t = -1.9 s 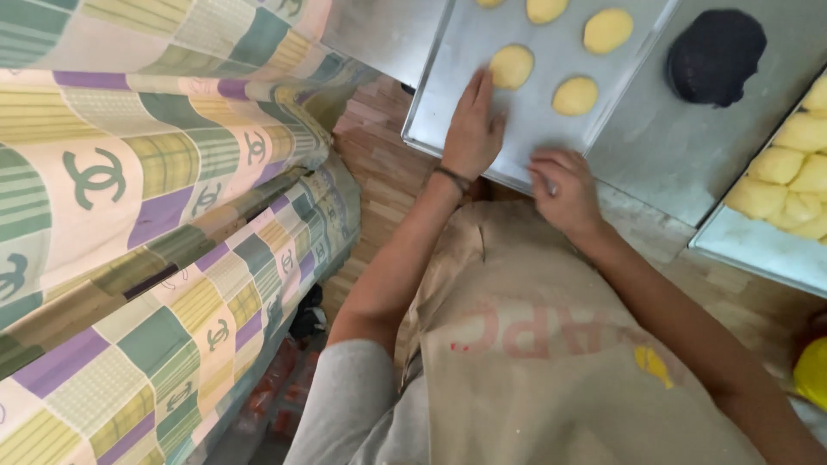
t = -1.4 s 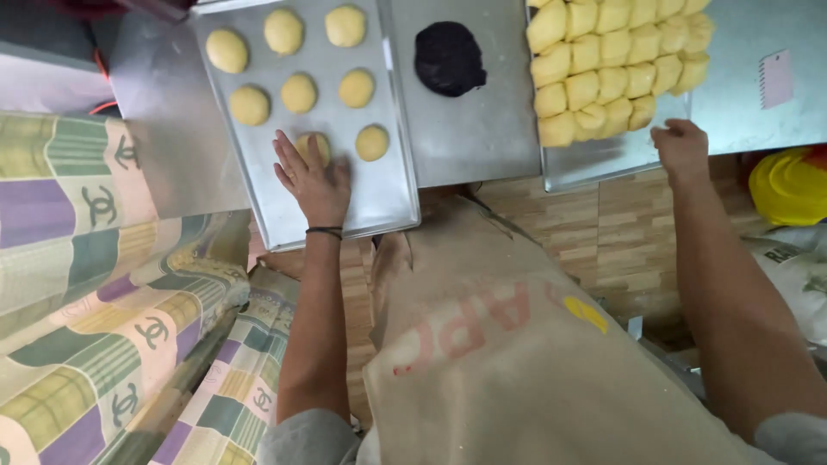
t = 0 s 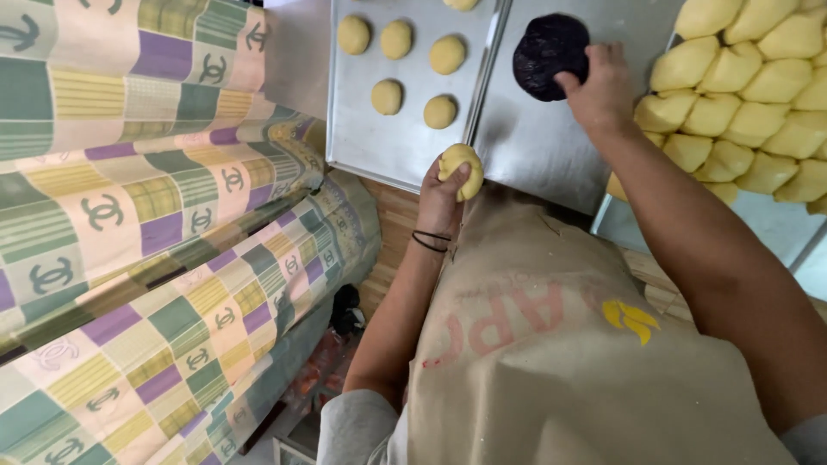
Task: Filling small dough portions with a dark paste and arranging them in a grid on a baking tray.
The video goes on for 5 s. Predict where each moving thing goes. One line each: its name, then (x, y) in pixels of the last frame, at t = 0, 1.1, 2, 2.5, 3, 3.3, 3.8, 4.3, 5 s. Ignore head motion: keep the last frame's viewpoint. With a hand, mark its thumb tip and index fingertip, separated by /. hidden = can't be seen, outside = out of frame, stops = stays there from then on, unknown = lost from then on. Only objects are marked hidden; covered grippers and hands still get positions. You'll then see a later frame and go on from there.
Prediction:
yellow dough portion: (460, 171) (436, 153) (485, 134) (488, 166) (522, 178) (547, 201) (532, 193) (514, 207) (540, 155)
small piece of dark paste: hidden (589, 65) (441, 165) (457, 189) hidden hidden hidden hidden hidden
left hand: (465, 162)/(463, 149) (431, 160)/(433, 153) (453, 134)/(465, 114) (470, 176)/(473, 147) (517, 191)/(506, 146) (536, 240)/(542, 210) (502, 227)/(521, 201) (487, 230)/(516, 189) (438, 197)/(433, 171)
right hand: (561, 73)/(588, 50) (571, 67)/(588, 57) (438, 168)/(435, 156) (462, 195)/(459, 178) (520, 240)/(520, 225) (542, 225)/(560, 216) (524, 206)/(534, 206) (495, 204)/(499, 192) (555, 125)/(567, 145)

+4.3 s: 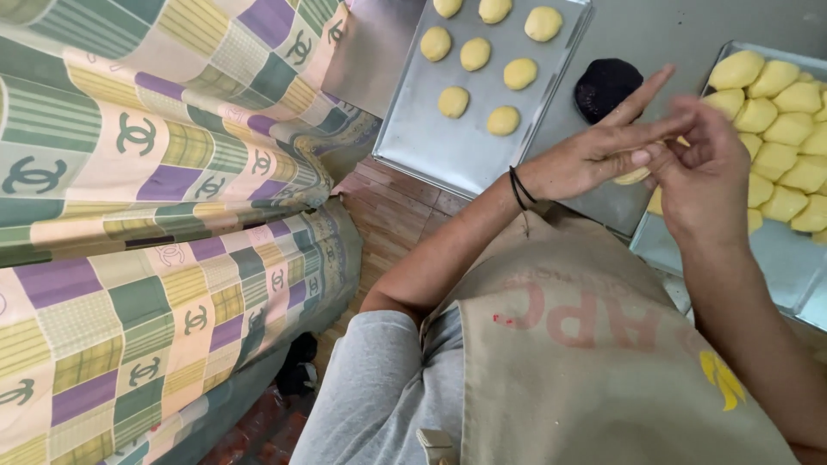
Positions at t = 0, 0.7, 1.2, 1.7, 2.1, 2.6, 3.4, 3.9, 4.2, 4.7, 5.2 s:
yellow dough portion: (640, 165) (597, 172) (586, 187) (417, 92) stops
yellow dough portion: (734, 224) (734, 224) hidden hidden hidden (732, 226) (546, 161) (488, 175) (481, 155) (508, 147) (581, 119)
small piece of dark paste: hidden hidden hidden hidden hidden hidden hidden hidden (632, 125) (642, 135) (596, 119)
left hand: (653, 155)/(688, 116) (497, 199)/(492, 177) (408, 167)/(403, 143) (400, 153)/(397, 130) (439, 114)/(426, 83) (530, 180)/(542, 156) (545, 143)/(557, 153) (485, 175)/(489, 167) (489, 161)/(483, 147) (512, 144)/(505, 139) (580, 108)/(583, 102)
right hand: (649, 141)/(666, 122) (614, 147)/(623, 165) (584, 181)/(599, 180) (411, 105)/(409, 95) (597, 237)/(596, 233) (743, 219)/(750, 229) (635, 134)/(649, 117) (624, 121)/(644, 104) (623, 132)/(640, 110) (634, 139)/(642, 125) (602, 125)/(602, 111)

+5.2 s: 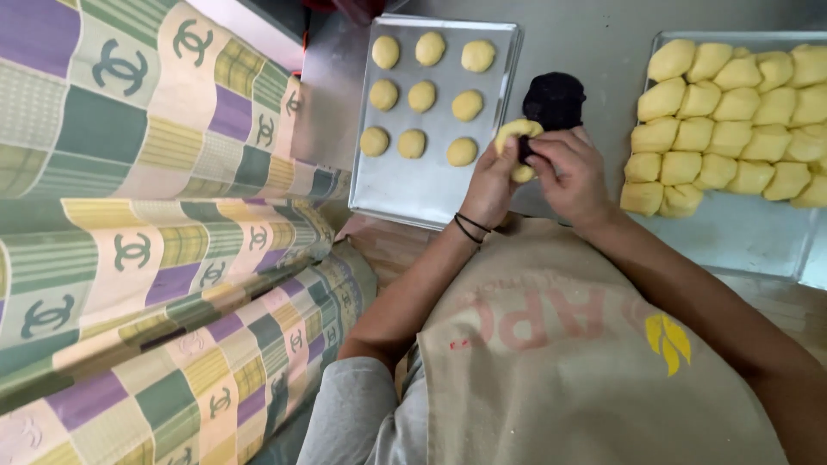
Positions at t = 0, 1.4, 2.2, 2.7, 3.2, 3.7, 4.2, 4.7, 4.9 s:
yellow dough portion: (517, 146) (566, 211) (578, 172) (564, 203) (495, 211) (476, 208) (459, 206) stops
yellow dough portion: (680, 200) (680, 200) (680, 200) (680, 200) (680, 200) (680, 200) (700, 201) (527, 171) (510, 200)
left hand: (514, 137)/(519, 127) (575, 214)/(586, 200) (564, 193)/(549, 152) (452, 224)/(445, 202) (402, 218)/(398, 203) (476, 228)/(471, 192) (558, 207)/(564, 181) (524, 158)/(531, 157) (515, 200)/(509, 189)
right hand: (531, 153)/(528, 141) (577, 245)/(593, 214) (587, 177)/(586, 169) (568, 162)/(576, 136) (487, 210)/(489, 193) (574, 242)/(572, 238) (684, 199)/(716, 202) (602, 117)/(608, 97) (572, 97)/(588, 84)

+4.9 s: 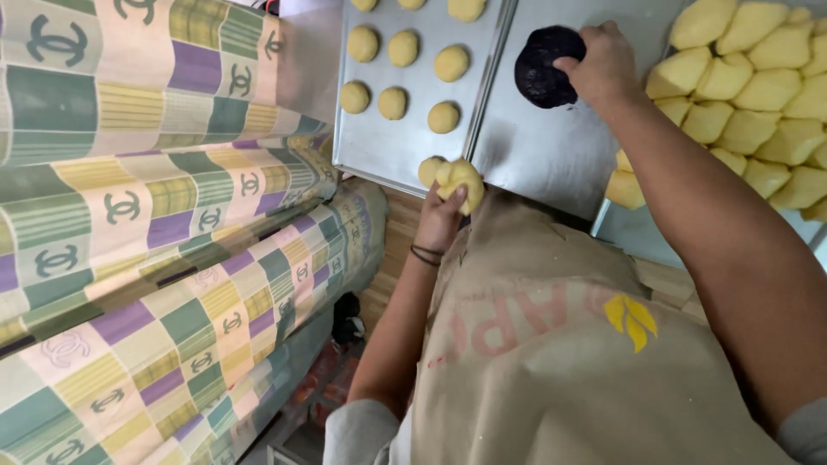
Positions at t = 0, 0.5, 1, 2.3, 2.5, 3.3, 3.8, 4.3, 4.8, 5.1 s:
yellow dough portion: (459, 185) (437, 192) (425, 182) (439, 181) (456, 180) (533, 238) (514, 172) (520, 163) (364, 170) (383, 150)
small piece of dark paste: hidden (581, 46) (632, 66) hidden hidden hidden hidden hidden hidden hidden
left hand: (461, 187)/(462, 170) (433, 187)/(432, 173) (427, 187)/(424, 166) (446, 189)/(455, 148) (466, 157)/(464, 126) (541, 221)/(549, 183) (478, 182)/(471, 137) (385, 183)/(374, 153) (336, 166)/(329, 149) (398, 172)/(381, 143)
right hand: (557, 58)/(580, 40) (576, 44)/(576, 45) (619, 62)/(619, 54) (446, 180)/(447, 168) (456, 195)/(454, 187) (537, 206)/(543, 201) (518, 166)/(519, 166) (545, 126)/(564, 106) (364, 178)/(362, 170) (443, 192)/(437, 182)

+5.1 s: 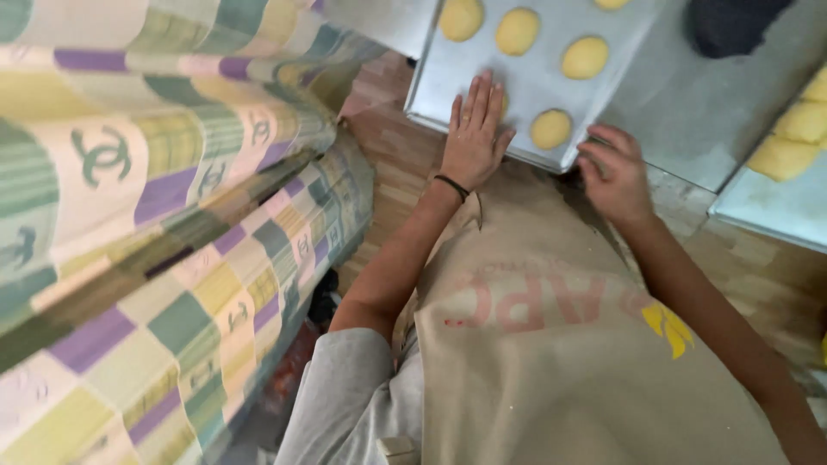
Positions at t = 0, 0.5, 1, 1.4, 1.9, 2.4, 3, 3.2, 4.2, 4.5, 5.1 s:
yellow dough portion: (782, 158) (778, 161) (689, 124) (628, 167) (620, 138) (602, 108) (653, 100) (662, 148) outside outside outside
small piece of dark paste: hidden hidden hidden hidden outside outside (668, 110) (660, 152) hidden hidden hidden
left hand: (510, 134)/(499, 94) (579, 131)/(589, 96) (698, 103)/(685, 105) (634, 173)/(622, 153) (620, 152)/(615, 119) (609, 88)/(601, 98) (656, 85)/(659, 55) (683, 146)/(690, 96) outside outside outside
right hand: (584, 162)/(581, 150) (777, 149)/(801, 150) (772, 88)/(785, 62) outside outside outside (669, 132)/(699, 103) (693, 142)/(709, 117) outside outside outside

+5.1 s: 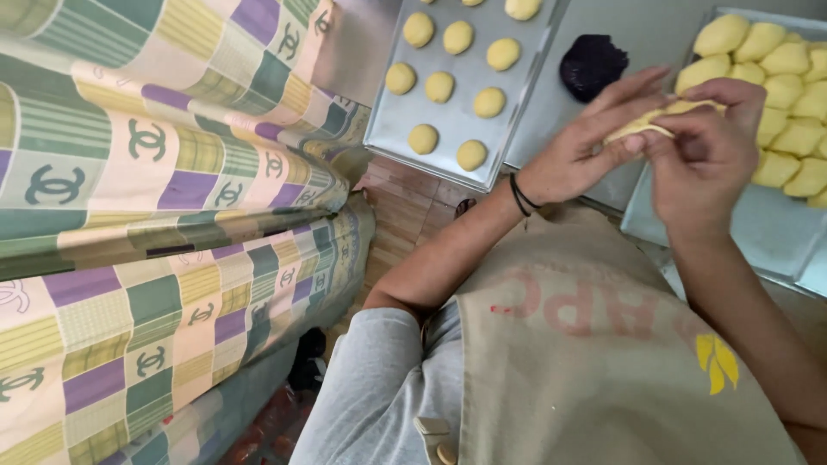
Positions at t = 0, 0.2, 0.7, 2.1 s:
yellow dough portion: (646, 125) (575, 93) (571, 158) (404, 140)
left hand: (633, 136)/(669, 101) (578, 82)/(581, 24) (490, 172)/(493, 148) (411, 156)/(408, 130)
right hand: (639, 120)/(660, 120) (589, 83)/(599, 64) (567, 159)/(578, 169) (481, 186)/(472, 182)

